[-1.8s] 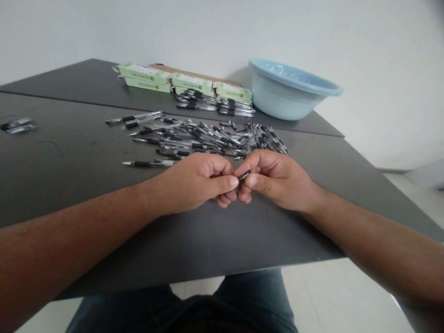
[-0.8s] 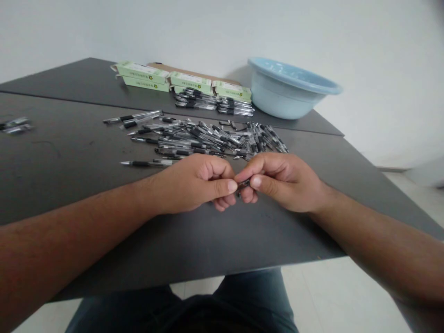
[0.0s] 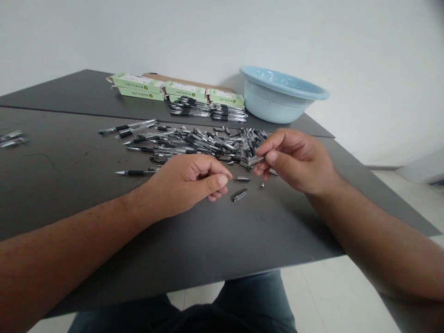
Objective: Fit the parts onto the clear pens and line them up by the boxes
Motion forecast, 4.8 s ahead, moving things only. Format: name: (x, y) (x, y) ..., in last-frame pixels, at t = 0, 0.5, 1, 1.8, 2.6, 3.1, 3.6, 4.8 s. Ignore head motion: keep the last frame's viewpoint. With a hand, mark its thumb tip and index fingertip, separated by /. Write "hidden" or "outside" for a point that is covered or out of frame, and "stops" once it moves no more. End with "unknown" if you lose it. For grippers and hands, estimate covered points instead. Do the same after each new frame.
clear pen cap with black clip: (256, 160) (267, 150) (267, 156) (264, 174) (262, 182) stops
clear pen with black grip: (144, 172) (144, 172) (157, 173) (174, 174) (164, 168) (165, 153) (224, 184) (236, 169)
left hand: (228, 180)/(227, 183) (206, 150)/(205, 153) (189, 149)/(193, 144) (162, 173)/(170, 175) (165, 169)/(170, 168) (183, 133)/(177, 132) (229, 168)/(229, 168) (215, 171)/(213, 172)
right hand: (263, 156)/(258, 156) (272, 152)/(267, 150) (272, 155)/(266, 155) (270, 175)/(265, 172) (268, 167)/(265, 165) (255, 169)/(251, 165) (219, 199)/(227, 196) (249, 172)/(244, 170)

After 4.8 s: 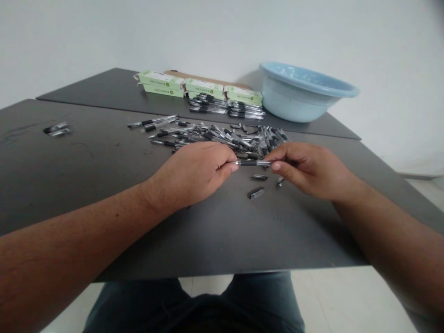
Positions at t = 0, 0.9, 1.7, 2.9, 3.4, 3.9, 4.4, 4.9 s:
clear pen with black grip: (262, 164) (264, 166) (261, 170) (261, 168) (260, 170) stops
right hand: (269, 169)/(262, 167) (266, 171)/(264, 168) (263, 173)/(261, 175) (263, 173)/(261, 174) (262, 174)/(260, 176) (262, 175)/(260, 174) (261, 175)/(261, 176) (261, 175)/(263, 180)

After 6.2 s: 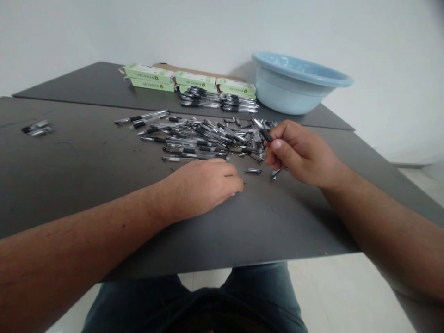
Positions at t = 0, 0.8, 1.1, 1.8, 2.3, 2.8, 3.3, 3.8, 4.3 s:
clear pen with black grip: (270, 140) (255, 153) (252, 158) (252, 161) stops
clear pen cap with black clip: hidden (225, 152) (228, 157) (231, 162) stops
left hand: (235, 191)/(237, 193) (218, 154)/(224, 148) (219, 158)/(226, 152) (224, 163)/(231, 153) (223, 165)/(229, 156) (222, 166)/(230, 157) (222, 165)/(227, 156) (222, 163)/(224, 162) (223, 163)/(223, 163)
right hand: (271, 144)/(271, 149) (265, 157)/(260, 158) (260, 161)/(254, 163) (258, 165)/(252, 164) stops

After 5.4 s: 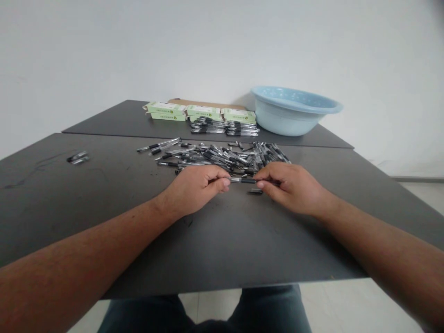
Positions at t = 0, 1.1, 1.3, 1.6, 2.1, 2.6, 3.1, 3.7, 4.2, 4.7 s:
clear pen with black grip: (254, 181) (254, 176) (260, 158) (229, 128) hidden hidden hidden hidden hidden hidden
clear pen cap with black clip: (234, 179) (235, 172) (244, 154) hidden hidden hidden hidden hidden hidden hidden
left hand: (228, 181)/(228, 185) (227, 178)/(229, 177) (226, 180)/(230, 180) (228, 185)/(233, 187) (230, 188)/(233, 190) (230, 192)/(234, 194) (227, 190)/(230, 190) stops
right hand: (260, 184)/(255, 184) (261, 179)/(258, 181) (264, 160)/(259, 159) (233, 130)/(229, 131) unknown

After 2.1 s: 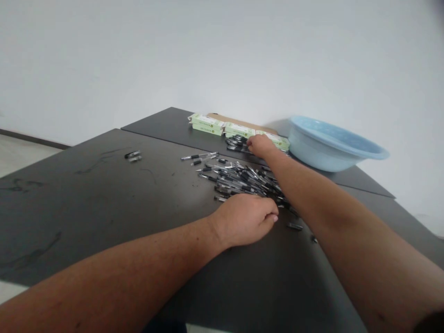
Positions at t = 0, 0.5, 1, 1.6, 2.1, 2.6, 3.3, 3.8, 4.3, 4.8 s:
clear pen barrel with black grip: hidden hidden hidden hidden hidden hidden (296, 192) (300, 209) (307, 192) (301, 191)
thin ink refill: hidden hidden hidden hidden hidden hidden hidden (273, 209) (277, 202) (266, 195)
left hand: (275, 218)/(274, 219) (274, 222)/(275, 225) (270, 219)/(270, 218) (270, 219)/(270, 218) (270, 219)/(269, 218) (270, 220)/(268, 219) (270, 220)/(269, 219) (275, 212)/(273, 205) (274, 207)/(271, 205) (271, 182)/(267, 187)

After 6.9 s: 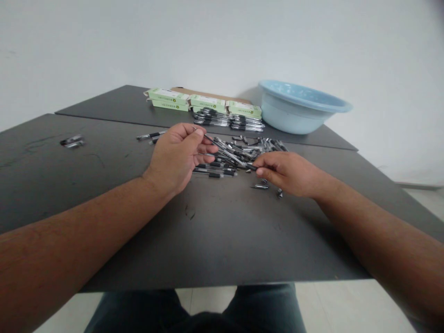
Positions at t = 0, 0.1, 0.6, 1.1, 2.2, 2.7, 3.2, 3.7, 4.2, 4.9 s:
clear pen barrel with black grip: (254, 167) (254, 168) (254, 167) (254, 167) (254, 167) (246, 176) (244, 173) (249, 168) stops
thin ink refill: (220, 147) (220, 147) (219, 147) (219, 147) (223, 150) (234, 172) hidden hidden hidden hidden
left hand: (207, 129)/(204, 134) (206, 129)/(204, 134) (208, 129)/(204, 133) (205, 130)/(204, 133) (214, 136)/(210, 138) (234, 177)/(236, 169) (227, 174)/(228, 175) stops
right hand: (258, 172)/(255, 173) (258, 172)/(255, 173) (258, 171)/(254, 172) (258, 172)/(254, 172) (258, 172)/(254, 172) (251, 179)/(243, 178) (251, 175)/(242, 173) (259, 170)/(253, 169) (256, 173)/(254, 171) (254, 174)/(253, 175)

